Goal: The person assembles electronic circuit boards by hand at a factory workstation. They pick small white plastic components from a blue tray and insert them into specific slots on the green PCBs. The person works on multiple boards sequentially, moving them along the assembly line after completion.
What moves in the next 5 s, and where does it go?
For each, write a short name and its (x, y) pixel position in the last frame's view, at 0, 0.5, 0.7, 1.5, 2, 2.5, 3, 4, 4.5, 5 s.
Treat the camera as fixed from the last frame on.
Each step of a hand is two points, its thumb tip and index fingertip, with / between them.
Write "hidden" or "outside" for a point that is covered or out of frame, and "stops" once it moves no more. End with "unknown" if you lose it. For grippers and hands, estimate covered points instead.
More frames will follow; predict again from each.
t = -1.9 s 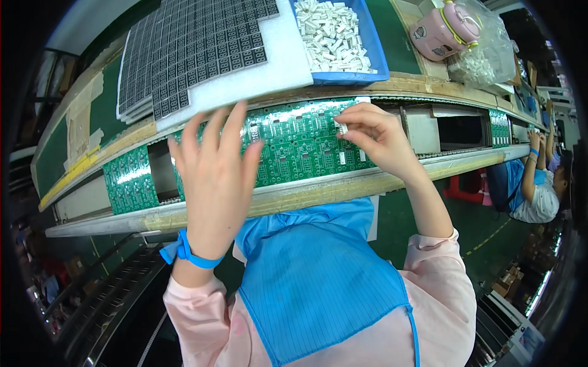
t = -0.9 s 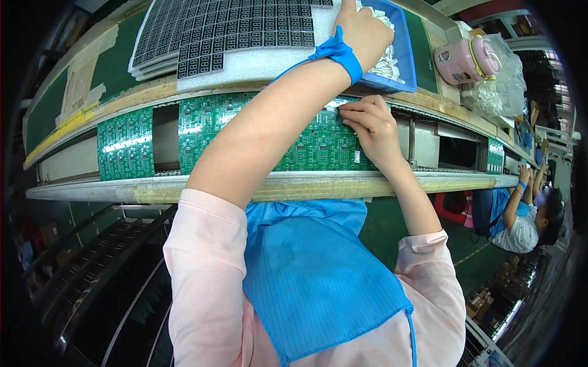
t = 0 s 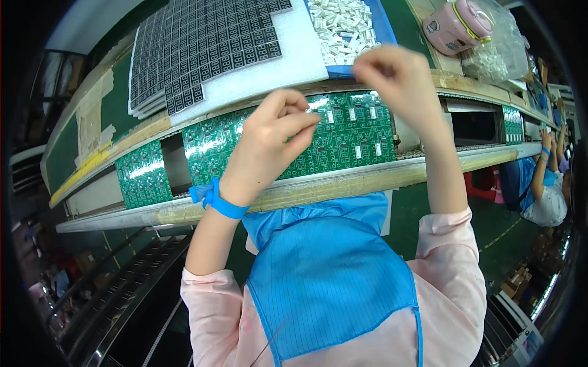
white plastic connector: hidden hidden (335, 30) (358, 22) (354, 153) (344, 152) stops
left hand: (312, 127)/(317, 118) (302, 118)/(301, 110) (303, 123)/(303, 112) (302, 130)/(306, 122) (367, 85)/(369, 65) (345, 37)/(342, 41) (349, 30)/(348, 34) (314, 155)/(314, 144) (309, 165)/(312, 154) (307, 168)/(309, 162)
right hand: (354, 69)/(356, 64) (335, 43)/(336, 33) (335, 36)/(337, 29) (361, 25)/(355, 15) (361, 155)/(350, 140) (349, 159)/(347, 140) (351, 159)/(346, 146) (357, 53)/(361, 39) (335, 52)/(336, 43) (342, 42)/(345, 33)

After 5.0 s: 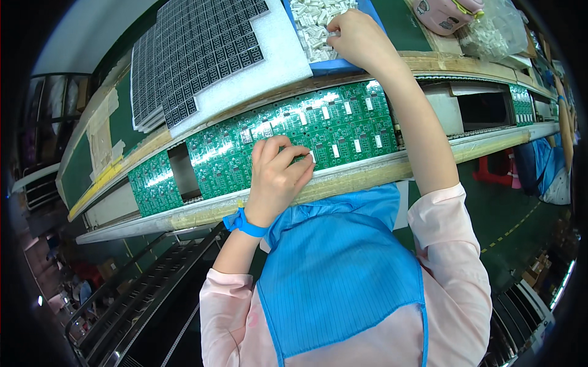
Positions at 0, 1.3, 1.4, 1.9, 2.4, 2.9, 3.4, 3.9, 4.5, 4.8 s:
white plastic connector: (312, 157) hidden hidden hidden hidden hidden (344, 148) stops
white plastic connector: (331, 37) (321, 108) (321, 107) (319, 111) (317, 114) (316, 118) stops
white plastic connector: hidden hidden hidden hidden hidden hidden (278, 125) (284, 114) (283, 107) (285, 104)
left hand: (309, 166)/(309, 160) outside (340, 6)/(339, 9) (338, 16)/(342, 15) (343, 16)/(348, 14) (350, 22)/(355, 14) (273, 133)/(280, 119) (279, 119)/(280, 110) (274, 110)/(272, 102) (280, 107)/(280, 102)
right hand: (331, 36)/(333, 26) (329, 115)/(321, 104) (329, 114)/(321, 103) (328, 117)/(324, 108) (325, 118)/(324, 116) (324, 127)/(330, 123) (332, 36)/(334, 22) (328, 35)/(332, 31) (339, 148)/(328, 131) (342, 154)/(332, 141)

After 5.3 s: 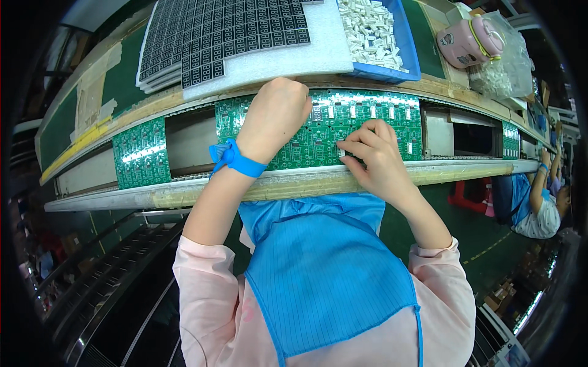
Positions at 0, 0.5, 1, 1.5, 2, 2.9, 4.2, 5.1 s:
white plastic connector: (300, 97) (304, 97) (307, 97) (308, 100) (307, 109) (300, 114) hidden (309, 112)
left hand: (305, 101)/(301, 96) (311, 97)/(303, 93) (308, 103)/(309, 88) (307, 107)/(308, 94) (307, 120)/(312, 95) (304, 124)/(312, 94) (388, 35)/(393, 34) (306, 160)/(307, 150)

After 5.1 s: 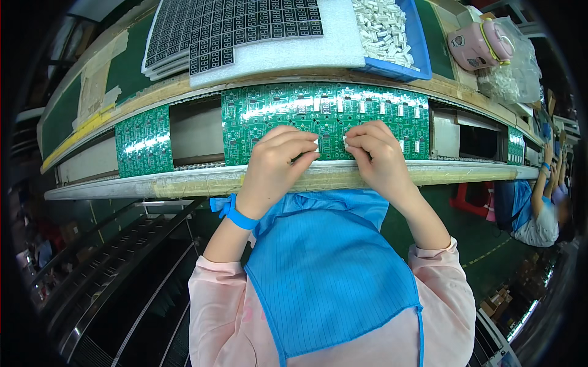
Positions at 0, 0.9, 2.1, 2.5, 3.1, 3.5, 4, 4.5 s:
white plastic connector: (345, 142) (341, 144) (273, 147) stops
white plastic connector: (316, 144) (316, 143) (316, 142) (249, 148) stops
green circuit board panel: (383, 123) (383, 123) (377, 125) (367, 125) (324, 122) stops
green circuit board panel: (277, 121) (277, 121) (277, 121) (266, 124) (220, 130) stops
bunch of black seven-segment displays: hidden hidden hidden hidden (277, 34) (305, 31) hidden hidden
left hand: (313, 153)/(314, 143) (310, 157)/(313, 149) (303, 160)/(309, 150) (281, 155)/(261, 108) (239, 125)/(227, 71) (302, 43)/(300, 12) (292, 39)/(304, 16) (294, 38)/(304, 17)
right hand: (351, 148)/(350, 143) (348, 161)/(347, 152) (409, 142)/(412, 133) (413, 141)/(419, 132) (375, 103)/(373, 83) (322, 42)/(316, 22) (327, 43)/(319, 22) (326, 41)/(322, 24)

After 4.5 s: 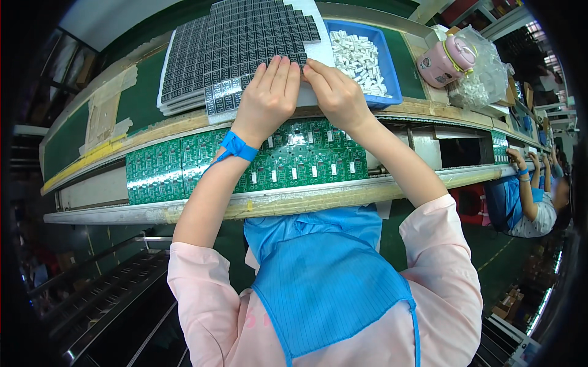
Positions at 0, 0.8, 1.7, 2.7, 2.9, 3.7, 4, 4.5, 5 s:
black seven-segment display: hidden hidden (331, 167) (347, 181) (356, 176) (358, 141) stops
bunch of black seven-segment displays: hidden (309, 75) (321, 178) (321, 195) (325, 190) hidden hidden hidden hidden
left hand: (286, 82)/(294, 63) (297, 82)/(302, 60) (328, 182)/(320, 147) (342, 184)/(337, 191) (340, 177)/(331, 179) (344, 177)/(341, 166) stops
right hand: (313, 83)/(308, 68) (321, 90)/(317, 76) (338, 174)/(337, 163) (349, 194)/(352, 180) (363, 184)/(364, 175) (366, 151)/(365, 143) stops

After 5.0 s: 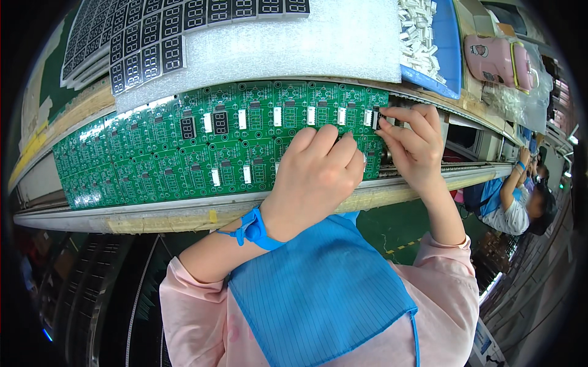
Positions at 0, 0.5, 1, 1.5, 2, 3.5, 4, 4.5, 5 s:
black seven-segment display: hidden hidden (374, 190) (377, 167) (369, 161) (373, 162) stops
right hand: (382, 130)/(384, 123) (384, 131)/(386, 124) (369, 204)/(379, 182) (379, 176)/(384, 169) (377, 173)/(378, 168) (378, 172)/(382, 168) (378, 172)/(378, 166) (378, 171)/(377, 165) (378, 178)/(383, 165)

